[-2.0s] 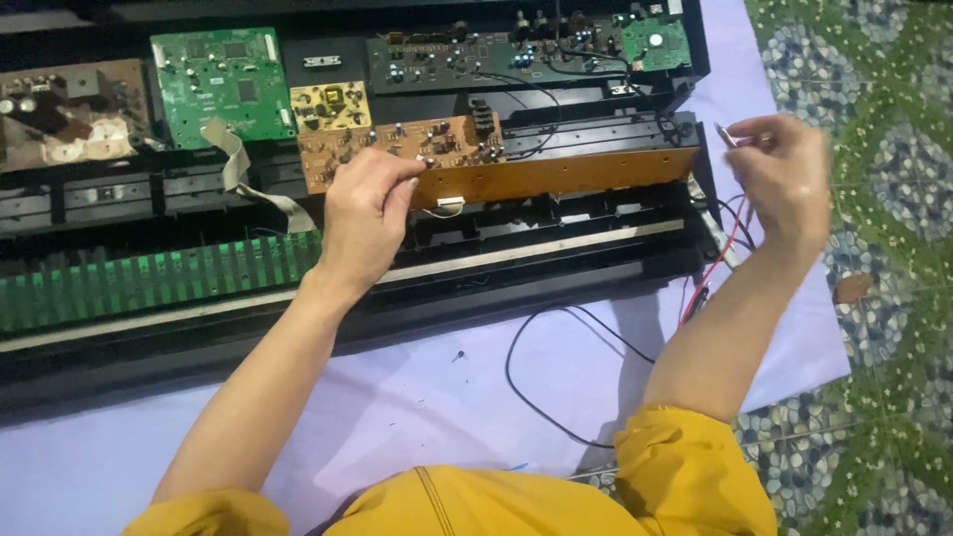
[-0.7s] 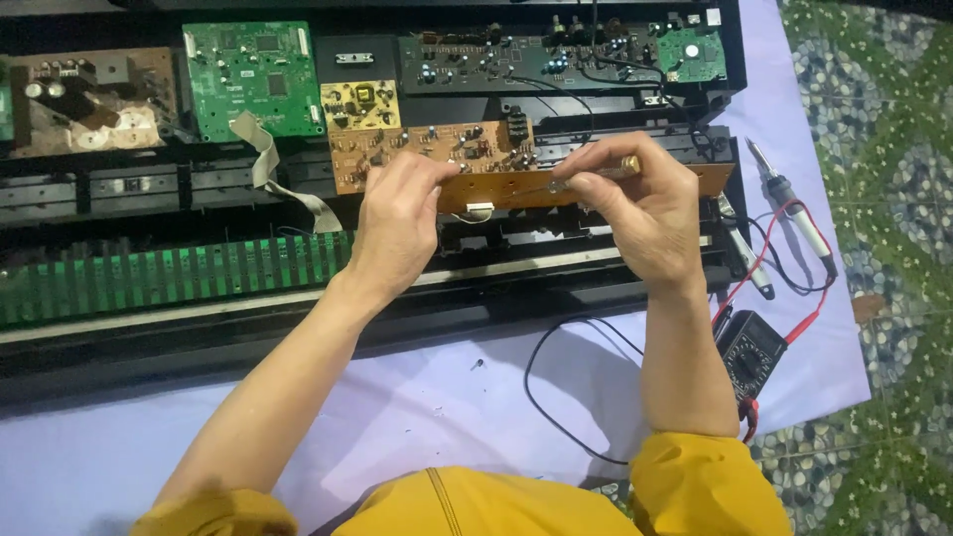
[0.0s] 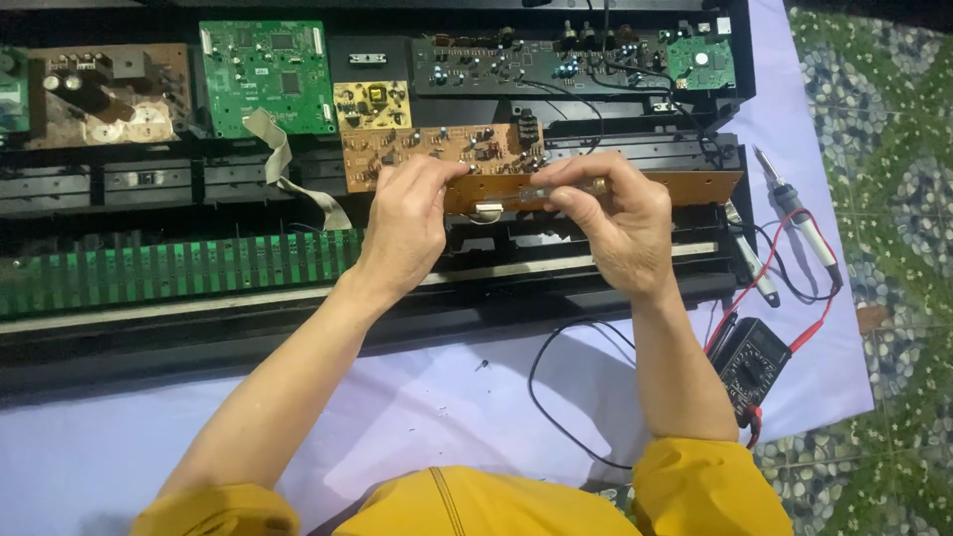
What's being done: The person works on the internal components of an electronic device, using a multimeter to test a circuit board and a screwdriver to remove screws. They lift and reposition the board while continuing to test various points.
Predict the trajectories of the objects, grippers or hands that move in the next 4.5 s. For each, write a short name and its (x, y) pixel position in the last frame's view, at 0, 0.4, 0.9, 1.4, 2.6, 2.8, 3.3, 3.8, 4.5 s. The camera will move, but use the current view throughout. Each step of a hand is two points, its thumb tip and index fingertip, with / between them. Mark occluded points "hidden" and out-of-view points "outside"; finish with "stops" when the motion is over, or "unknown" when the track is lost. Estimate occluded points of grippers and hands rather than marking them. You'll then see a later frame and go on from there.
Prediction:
slim tester screwdriver: (548, 192) (540, 200) (558, 194) (536, 192) (705, 143) (700, 144) (691, 144) (729, 141) (730, 143)
long orange-brown circuit board: (573, 191) (577, 189) (581, 188) (585, 188) (594, 188) stops
left hand: (438, 184)/(466, 172) (441, 184)/(465, 169) (452, 188)/(466, 173) stops
right hand: (549, 186)/(550, 176) (527, 201)/(533, 185) (556, 193)/(558, 182) (526, 190)/(528, 176) (704, 113)/(695, 125) (710, 110)/(704, 120) (685, 119)/(694, 119) (732, 118)/(738, 119) (728, 127)/(736, 128)

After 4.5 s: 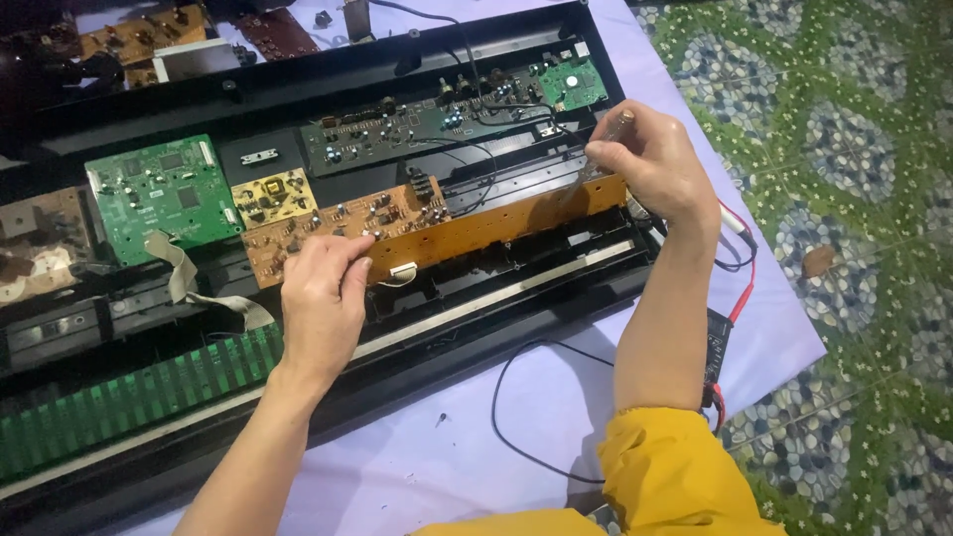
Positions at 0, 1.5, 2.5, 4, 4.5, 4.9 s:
slim tester screwdriver: (597, 159) (635, 147) (638, 147) (569, 168) (673, 120) (667, 121)
right hand: (590, 146)/(598, 145) (632, 140)/(638, 141) (639, 135)/(643, 135) (566, 155)/(570, 150) (690, 96)/(698, 94) (681, 98)/(684, 97)

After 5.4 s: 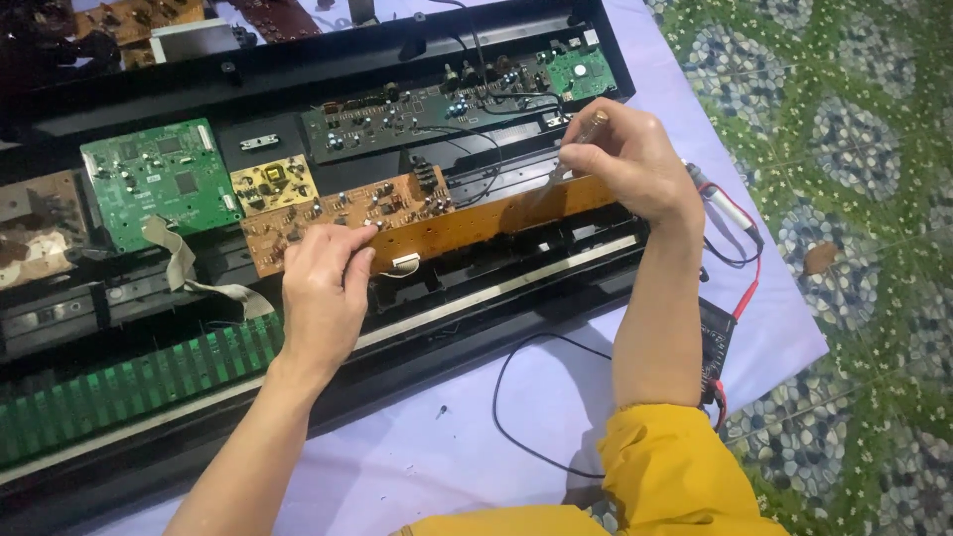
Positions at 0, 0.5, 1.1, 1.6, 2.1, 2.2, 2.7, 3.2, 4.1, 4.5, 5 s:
slim tester screwdriver: (563, 168) (547, 178) (552, 175) (544, 181) (564, 174) (570, 171) (577, 163) (581, 160) (583, 152) (578, 157) (599, 150)
right hand: (560, 151)/(563, 146) (532, 170)/(540, 157) (538, 162)/(546, 150) (536, 171)/(543, 165) (564, 160)/(567, 151) (570, 158)/(575, 148) (580, 146)/(584, 140) (583, 136)/(593, 135) (580, 127)/(592, 128) (571, 133)/(584, 135) (597, 126)/(610, 127)

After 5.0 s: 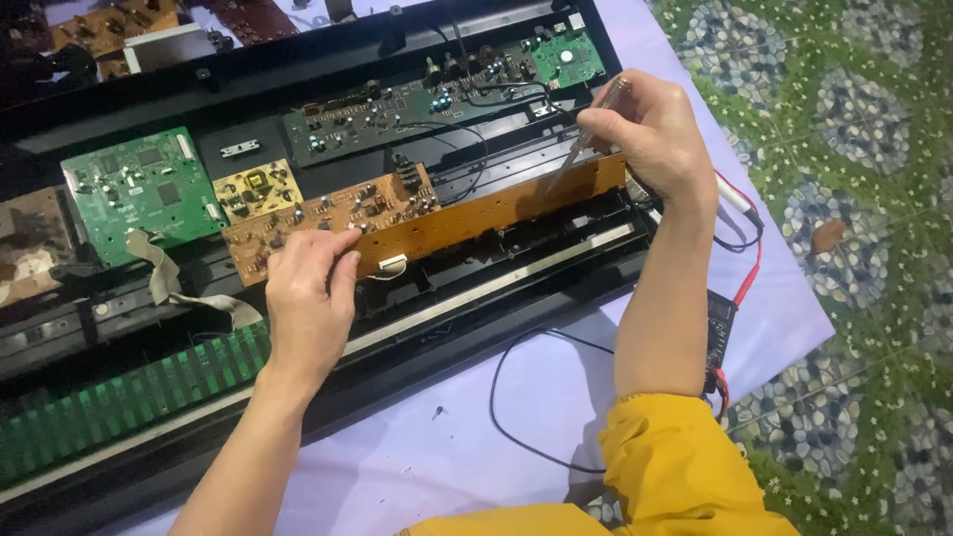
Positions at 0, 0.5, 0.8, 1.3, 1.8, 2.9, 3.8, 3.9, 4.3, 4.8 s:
slim tester screwdriver: (582, 140) (580, 140) (578, 140) (501, 183) (457, 200) (432, 231) (433, 249) (434, 242) (435, 234) (431, 227)
right hand: (578, 114)/(592, 114) (575, 116)/(590, 119) (572, 117)/(588, 121) (494, 164)/(501, 162) (449, 199)/(450, 183) (418, 237)/(415, 224) (427, 258)/(410, 252) (424, 255)/(408, 246) (423, 245)/(406, 232) (420, 237)/(408, 221)

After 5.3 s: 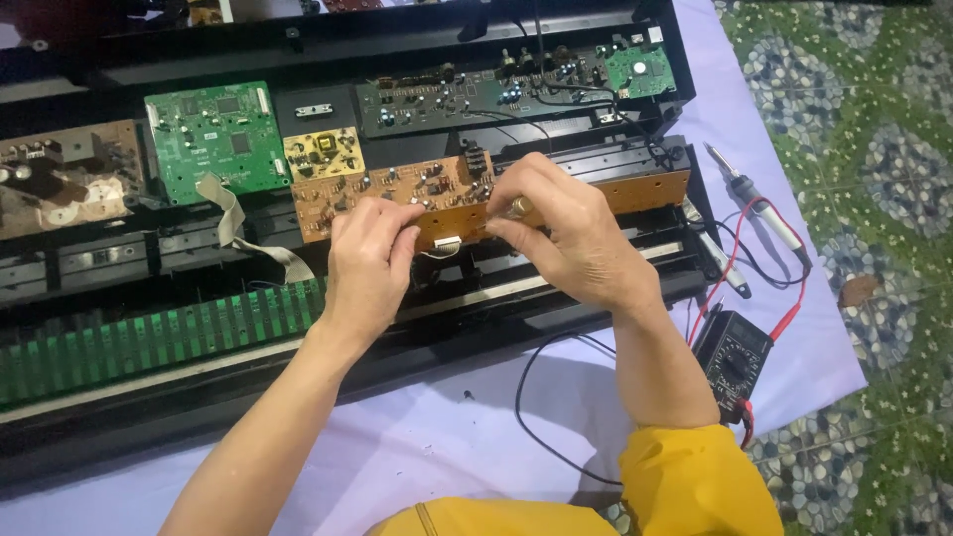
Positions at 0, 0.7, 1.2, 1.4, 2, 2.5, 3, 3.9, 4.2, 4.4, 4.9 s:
slim tester screwdriver: (506, 214) (503, 219) (510, 220) (503, 218) (497, 217) (495, 224) (494, 217) (489, 220) (464, 339) (460, 446) (595, 416)
right hand: (491, 221)/(482, 209) (493, 228)/(482, 218) (498, 225)/(490, 213) (489, 228)/(485, 214) (490, 227)/(487, 212) (486, 229)/(482, 219) (483, 226)/(482, 210) (475, 226)/(473, 215) (462, 445)/(462, 431) (560, 501)/(503, 472) (581, 400)/(554, 419)

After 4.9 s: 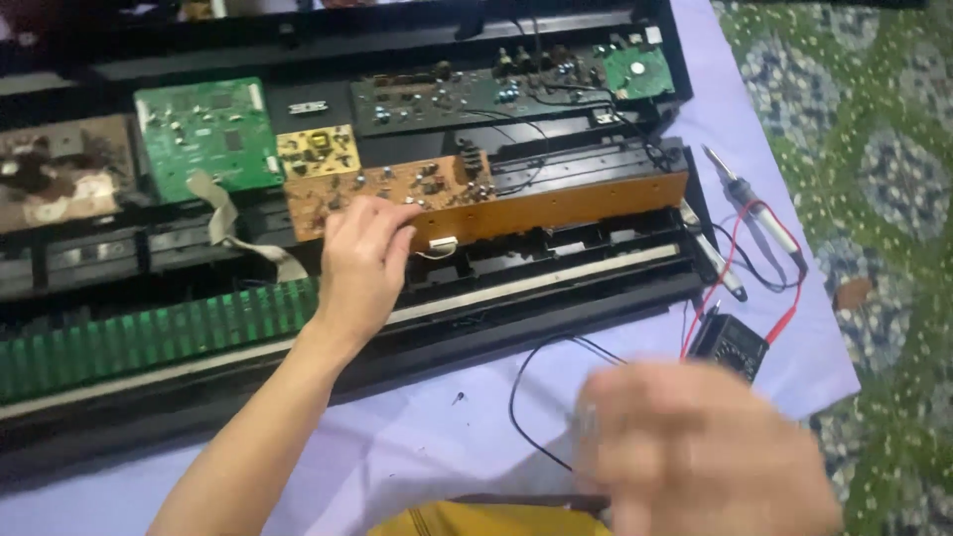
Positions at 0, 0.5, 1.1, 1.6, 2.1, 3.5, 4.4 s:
slim tester screwdriver: (587, 424) (484, 223) (475, 220) (474, 221) (448, 231) (467, 240) (446, 250)
right hand: (572, 408)/(546, 427) (469, 230)/(465, 210) (467, 223)/(463, 208) (465, 221)/(464, 205) (443, 236)/(445, 228) (450, 236)/(452, 228) (446, 252)/(441, 248)

